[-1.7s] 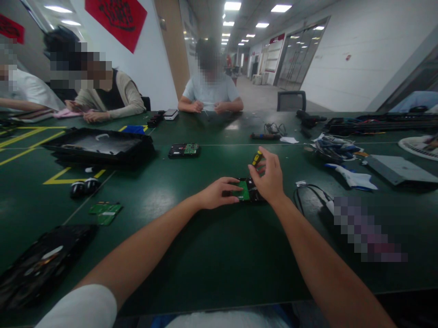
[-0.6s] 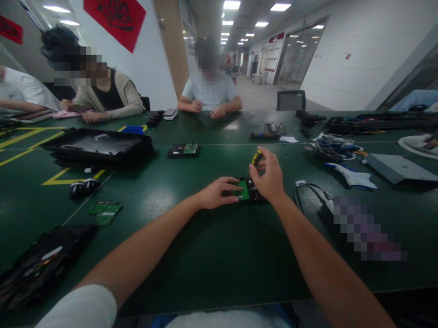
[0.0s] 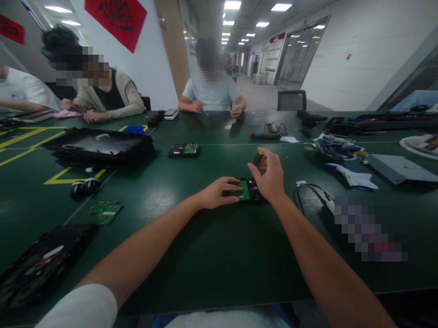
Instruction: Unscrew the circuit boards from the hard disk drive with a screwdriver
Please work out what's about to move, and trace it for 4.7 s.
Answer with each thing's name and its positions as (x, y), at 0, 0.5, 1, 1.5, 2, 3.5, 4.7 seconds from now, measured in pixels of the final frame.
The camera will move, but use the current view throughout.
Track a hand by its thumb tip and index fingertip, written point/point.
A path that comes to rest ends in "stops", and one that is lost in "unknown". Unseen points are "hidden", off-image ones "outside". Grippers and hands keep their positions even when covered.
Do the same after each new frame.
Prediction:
left hand: (237, 201)/(243, 189) (237, 201)/(244, 189) (238, 201)/(243, 184) (237, 199)/(241, 182) stops

